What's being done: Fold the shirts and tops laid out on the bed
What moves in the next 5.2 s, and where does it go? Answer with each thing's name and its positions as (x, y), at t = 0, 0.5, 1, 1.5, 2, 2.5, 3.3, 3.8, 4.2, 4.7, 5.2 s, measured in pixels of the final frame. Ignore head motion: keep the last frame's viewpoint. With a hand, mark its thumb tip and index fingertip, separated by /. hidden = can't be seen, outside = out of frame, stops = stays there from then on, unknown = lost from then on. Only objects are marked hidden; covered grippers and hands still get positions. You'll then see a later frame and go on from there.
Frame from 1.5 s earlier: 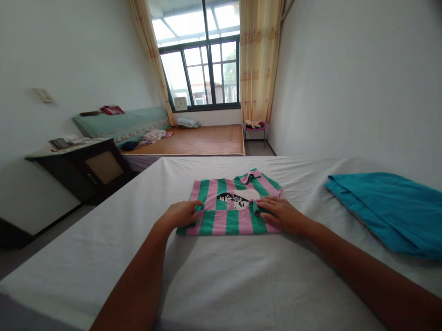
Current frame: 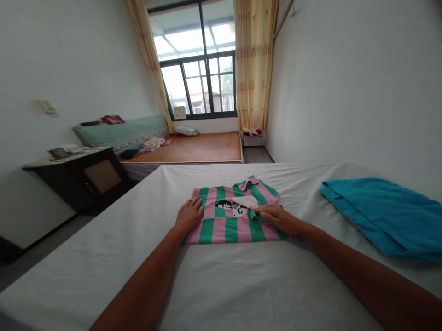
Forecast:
left hand: (202, 208)/(203, 201) (200, 191)/(199, 184) (203, 190)/(201, 184) (201, 186)/(202, 185) (201, 186)/(203, 187) (198, 190)/(202, 190) (193, 209)/(201, 208) (221, 212)/(229, 213) (256, 225)/(263, 225) (246, 205)/(246, 194) (257, 222)/(260, 208)
right hand: (263, 213)/(255, 210) (270, 188)/(271, 188) (263, 187)/(257, 179) (262, 183)/(257, 177) (259, 181)/(257, 181) (267, 162)/(265, 163) (281, 210)/(274, 211) (293, 222)/(272, 220) (283, 217)/(276, 220) (274, 201)/(273, 199) (255, 215)/(250, 204)

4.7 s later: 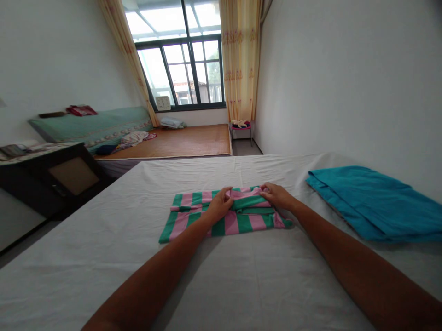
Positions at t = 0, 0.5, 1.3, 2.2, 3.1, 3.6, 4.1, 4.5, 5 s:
pink and green striped shirt: (224, 212) (215, 211) (224, 213) (221, 214) (222, 213) (215, 210) (229, 211) stops
left hand: (232, 200)/(233, 188) (244, 217)/(247, 202) (201, 199)/(203, 197) (184, 199)/(177, 197) (180, 199)/(178, 199) (170, 195)/(169, 199) (211, 201)/(207, 199) (207, 194)/(210, 191) (207, 201)/(208, 194)
right hand: (261, 194)/(261, 191) (242, 210)/(237, 198) (251, 203)/(250, 192) (249, 204)/(248, 192) (249, 203)/(247, 193) (252, 196)/(248, 191) (253, 200)/(248, 196) stops

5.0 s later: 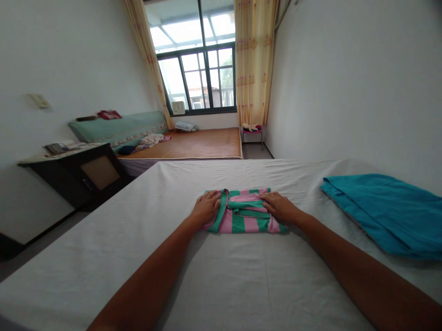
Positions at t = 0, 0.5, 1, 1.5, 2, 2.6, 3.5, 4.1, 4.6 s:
pink and green striped shirt: (242, 211) (238, 211) (225, 210) (246, 211) (247, 208) (247, 207) (246, 208) (245, 210) (244, 211)
left hand: (219, 201)/(219, 194) (209, 200)/(208, 190) (197, 195)/(200, 191) (247, 198)/(247, 196) (250, 202)/(253, 198) (248, 238)/(257, 221) (247, 239)/(261, 228) (231, 211)/(232, 199) (231, 211)/(228, 197)
right hand: (263, 204)/(258, 199) (263, 204)/(258, 198) (264, 202)/(257, 198) (270, 201)/(263, 200) (269, 193)/(263, 193) (253, 196)/(248, 191) (227, 198)/(221, 198) (238, 205)/(234, 195) (247, 208)/(242, 198)

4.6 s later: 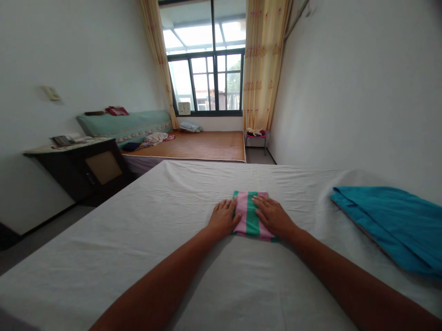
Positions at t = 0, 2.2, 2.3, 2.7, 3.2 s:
pink and green striped shirt: (251, 215) (437, 213) (421, 213) (407, 214) (413, 210)
left hand: (240, 215)/(237, 200) (230, 209)/(233, 201) stops

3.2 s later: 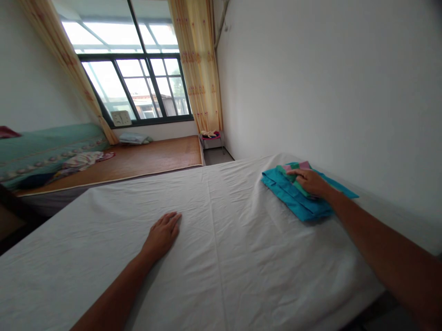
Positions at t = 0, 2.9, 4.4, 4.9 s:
pink and green striped shirt: (301, 179) (96, 222) hidden hidden
turquoise shirt: (299, 199) (159, 213) (72, 268) outside
light pink top with coral trim: hidden hidden (84, 231) (79, 217)
beige-pink top: hidden (183, 193) (94, 254) (94, 254)
maroon and white patterned top: hidden (162, 186) (33, 262) (33, 262)
left hand: (176, 225)/(181, 215) (142, 194)/(149, 187) (78, 243)/(81, 241) (30, 217)/(10, 226)

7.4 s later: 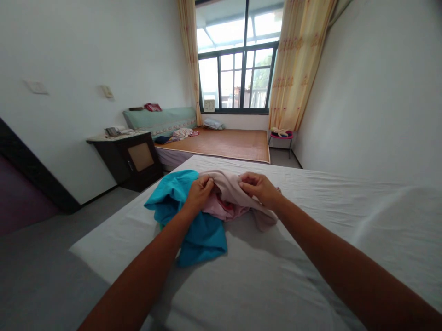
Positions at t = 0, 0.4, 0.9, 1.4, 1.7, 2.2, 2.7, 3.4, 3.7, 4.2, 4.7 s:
beige-pink top: (236, 194) (233, 195) (231, 188) (201, 186) (195, 191) stops
maroon and white patterned top: (273, 201) (273, 201) (273, 201) (273, 201) (263, 197) (247, 185) (262, 213) (263, 201) (270, 200) (266, 236) (264, 259)
left hand: (218, 180)/(218, 185) (214, 181)/(217, 181) (194, 161)/(196, 161) (167, 152)/(164, 148) (226, 214)/(232, 206) (233, 203)/(237, 197) (238, 178)/(242, 183) (236, 179)/(236, 183) (190, 140)/(191, 149) unknown
right hand: (237, 188)/(235, 188) (237, 200)/(233, 193) (262, 159)/(263, 156) (261, 175)/(258, 172) (266, 196)/(266, 196) (264, 151)/(264, 153) (261, 176)/(262, 178) (285, 168)/(285, 171) (318, 136)/(312, 143) (293, 118)/(279, 126) (257, 218)/(262, 216)

